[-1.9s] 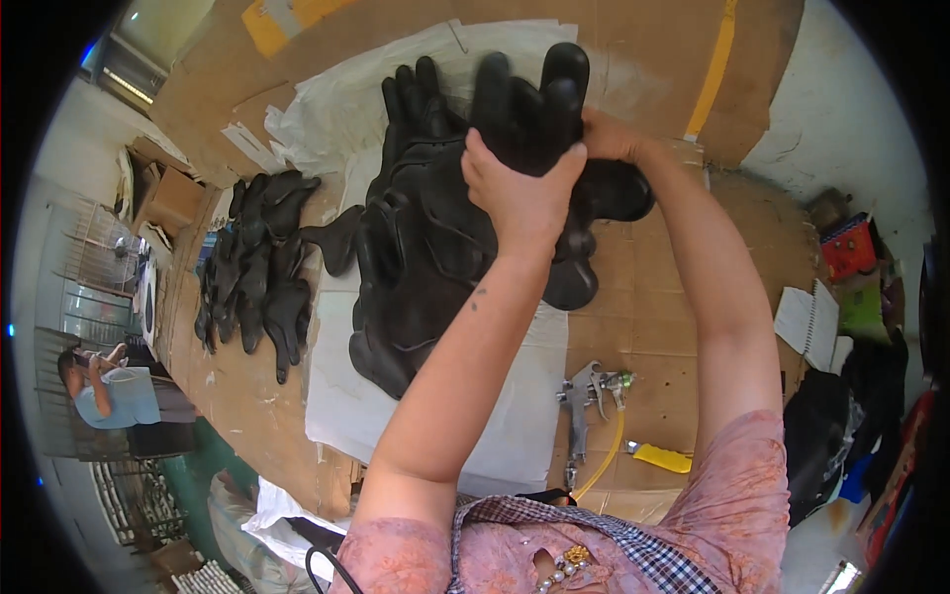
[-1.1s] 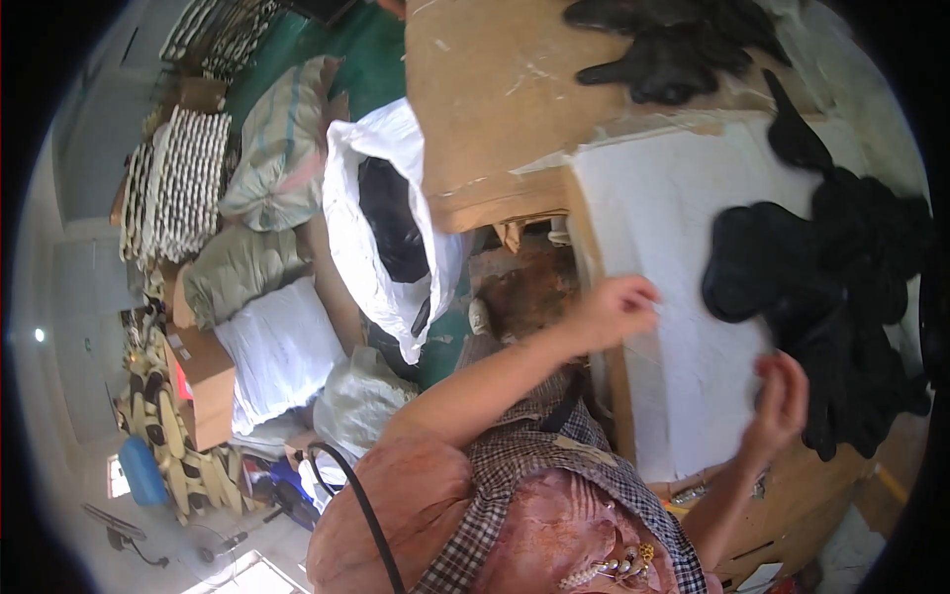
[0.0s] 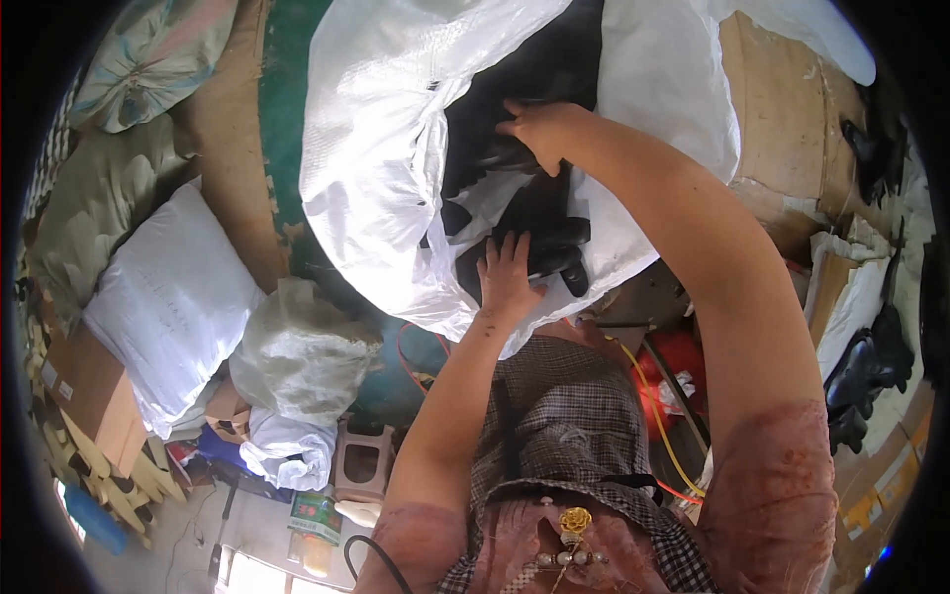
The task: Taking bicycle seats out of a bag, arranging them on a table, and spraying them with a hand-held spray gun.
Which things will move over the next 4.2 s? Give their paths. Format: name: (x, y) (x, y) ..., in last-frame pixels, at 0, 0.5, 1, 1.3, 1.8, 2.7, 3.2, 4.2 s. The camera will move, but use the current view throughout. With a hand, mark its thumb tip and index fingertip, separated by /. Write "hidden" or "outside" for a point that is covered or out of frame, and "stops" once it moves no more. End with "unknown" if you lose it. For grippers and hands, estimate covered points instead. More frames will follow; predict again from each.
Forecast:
white woven sack: (497, 156) (497, 156) (497, 156) (497, 156) (497, 156) (497, 156) (553, 139) (507, 158)
bunch of black bicycle seats: (497, 134) (476, 145) (804, 310) (869, 390) (869, 390) hidden hidden hidden
small bunch of black bicycle seats: (531, 255) (546, 243) (548, 226) (553, 226) (549, 244) (802, 428) hidden hidden
left hand: (539, 291)/(521, 237) (560, 248)/(564, 198) (541, 230)/(537, 187) (538, 218)/(535, 174) (507, 210)/(491, 176) (775, 459)/(809, 389) (620, 245)/(620, 230) (431, 167)/(415, 151)
right hand: (558, 163)/(503, 134) (507, 168)/(484, 151) (820, 393)/(831, 363) (871, 475)/(870, 466) (537, 282)/(578, 206) (779, 372)/(783, 348) unknown

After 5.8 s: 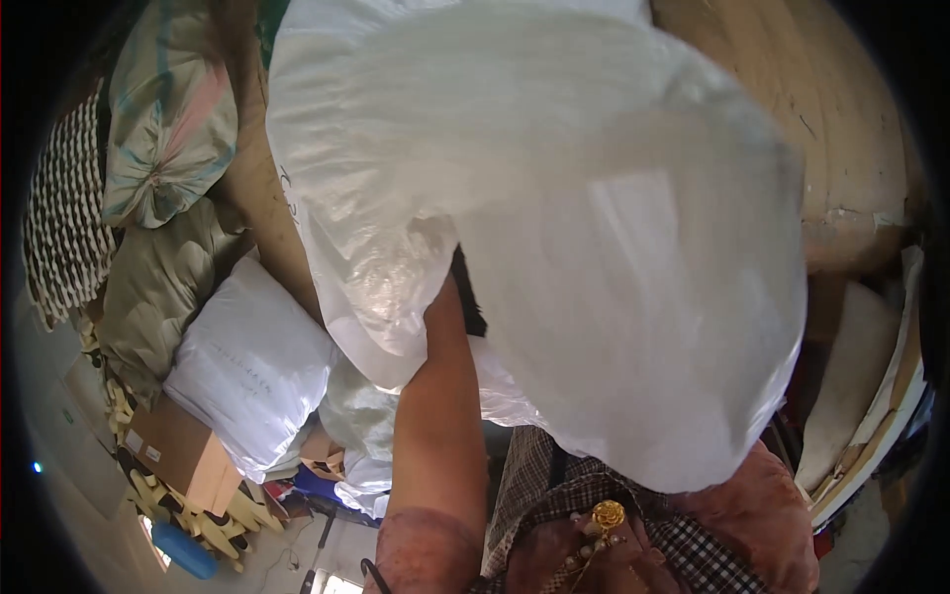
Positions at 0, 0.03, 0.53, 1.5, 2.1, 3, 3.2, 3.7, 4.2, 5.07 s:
large stack of black bicycle seats: (469, 297) (460, 297) (476, 293) (504, 287) (498, 304) (643, 422) (865, 493) hidden hidden hidden
left hand: (435, 200)/(419, 211) (438, 199)/(422, 210) (444, 216)/(429, 223) (416, 247)/(408, 247) (417, 263)/(412, 259) (695, 570)/(627, 500) unknown
right hand: (466, 201)/(473, 159) (469, 202)/(476, 161) (494, 244)/(503, 206) (484, 230)/(483, 203) (446, 273)/(439, 241) (685, 550)/(744, 489) unknown

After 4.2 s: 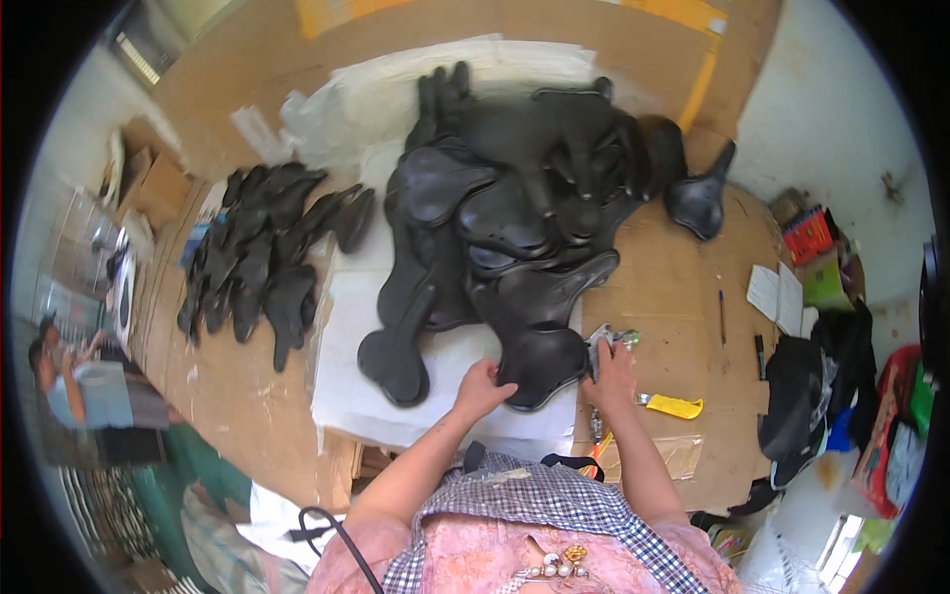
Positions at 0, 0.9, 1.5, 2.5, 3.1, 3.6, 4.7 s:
metal spray gun: (606, 350) (535, 449) (429, 406) (341, 292) (364, 306) (358, 306) (357, 295)
black bicycle seat: hidden (449, 269) (301, 214) hidden hidden hidden hidden
black bicycle seat: (353, 218) (353, 218) (353, 218) (364, 254) (233, 216) (233, 216) hidden
black bicycle seat: (289, 307) (289, 307) (289, 307) (289, 307) (296, 294) (260, 271) hidden
left hand: (512, 381)/(495, 366) (423, 282)/(426, 265) (314, 250)/(329, 247) (347, 284)/(352, 282) (325, 292)/(320, 286) (229, 285)/(234, 275) (311, 220)/(317, 216)
right hand: (588, 382)/(601, 342) (538, 470)/(555, 416) (432, 432)/(480, 383) (359, 343)/(386, 282) (375, 345)/(394, 301) (371, 345)/(386, 299) (362, 337)/(383, 294)

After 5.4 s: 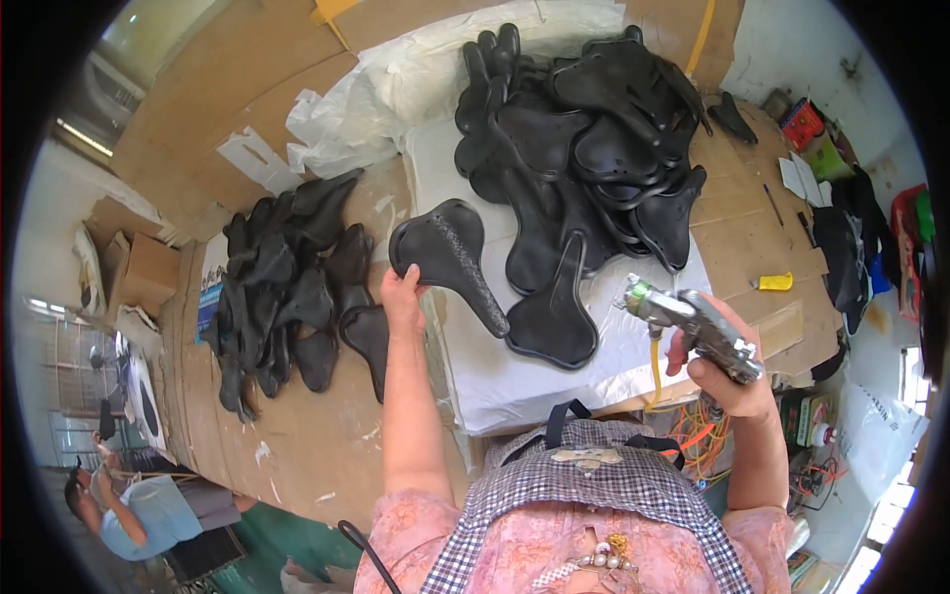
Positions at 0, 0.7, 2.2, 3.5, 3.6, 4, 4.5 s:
metal spray gun: (693, 327) (734, 440) (722, 428) (716, 383) (720, 371) (725, 310) (716, 258)
black bicycle seat: (554, 315) (567, 320) (484, 363) (467, 329) (403, 320) hidden hidden
black bicycle seat: (537, 137) (537, 137) (537, 137) (537, 137) (537, 137) (537, 137) (530, 175)
left hand: (416, 264)/(413, 259) (531, 328)/(518, 318) (599, 474)/(616, 469) (481, 338)/(499, 327) (397, 334)/(401, 319) (420, 140)/(419, 146) (479, 200)/(476, 182)
right hand: (683, 375)/(684, 303) (728, 471)/(733, 417) (713, 453)/(717, 407) (705, 409)/(714, 361) (711, 400)/(720, 351) (716, 339)/(718, 292) (721, 292)/(714, 238)

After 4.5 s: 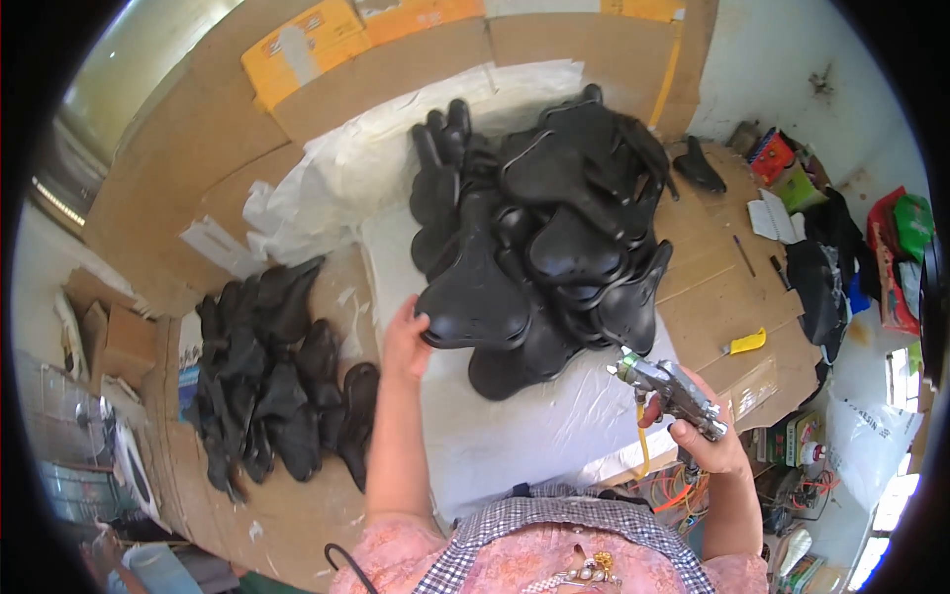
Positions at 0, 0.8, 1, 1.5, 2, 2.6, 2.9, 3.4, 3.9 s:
metal spray gun: (668, 392) (701, 468) (719, 451) (709, 468) (660, 471) (687, 465) (697, 474) (669, 467) (642, 432)
black bicycle seat: (475, 294) (421, 366) (436, 353) hidden hidden hidden hidden hidden hidden
black bicycle seat: hidden (537, 342) (537, 342) (519, 334) (254, 380) hidden hidden hidden hidden
black bicycle seat: hidden hidden hidden hidden (406, 383) (385, 346) hidden hidden hidden
black bicycle seat: hidden hidden hidden hidden (518, 351) (518, 351) (501, 343) (491, 364) (211, 355)
left hand: (427, 316)/(424, 293) (405, 398)/(394, 374) (417, 389)/(406, 368) (498, 368)/(489, 343) (344, 388)/(348, 392) (377, 366)/(374, 351) (468, 338)/(473, 326) (472, 381)/(467, 362) (399, 304)/(392, 298)
right hand: (670, 431)/(668, 367) (691, 494)/(699, 450) (707, 483)/(719, 425) (698, 505)/(711, 443) (655, 501)/(658, 451) (677, 500)/(684, 446) (685, 514)/(697, 456) (660, 494)/(667, 446) (632, 463)/(634, 409)

